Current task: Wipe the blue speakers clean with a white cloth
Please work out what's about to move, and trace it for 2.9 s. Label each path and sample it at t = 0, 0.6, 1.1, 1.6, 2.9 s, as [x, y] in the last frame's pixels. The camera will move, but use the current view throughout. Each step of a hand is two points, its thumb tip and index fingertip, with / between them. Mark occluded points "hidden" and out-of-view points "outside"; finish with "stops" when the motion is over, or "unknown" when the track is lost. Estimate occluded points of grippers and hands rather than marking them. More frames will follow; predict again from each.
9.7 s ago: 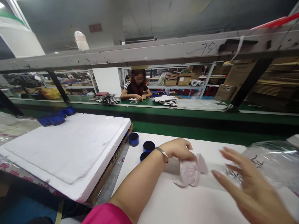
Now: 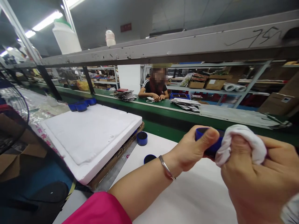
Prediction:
white cloth: [239, 143] [232, 145] [238, 150] [247, 152] [239, 148]
round blue speaker: [209, 141] [206, 142] [209, 139] [218, 143] [211, 142]
left hand: [217, 127]/[216, 132] [223, 134]/[210, 134] [237, 157]/[211, 135] [242, 173]/[227, 129] [234, 146]/[217, 140]
right hand: [231, 136]/[233, 139] [227, 137]/[228, 140] [236, 135]/[239, 139] [235, 131]/[240, 138] [234, 136]/[236, 142]

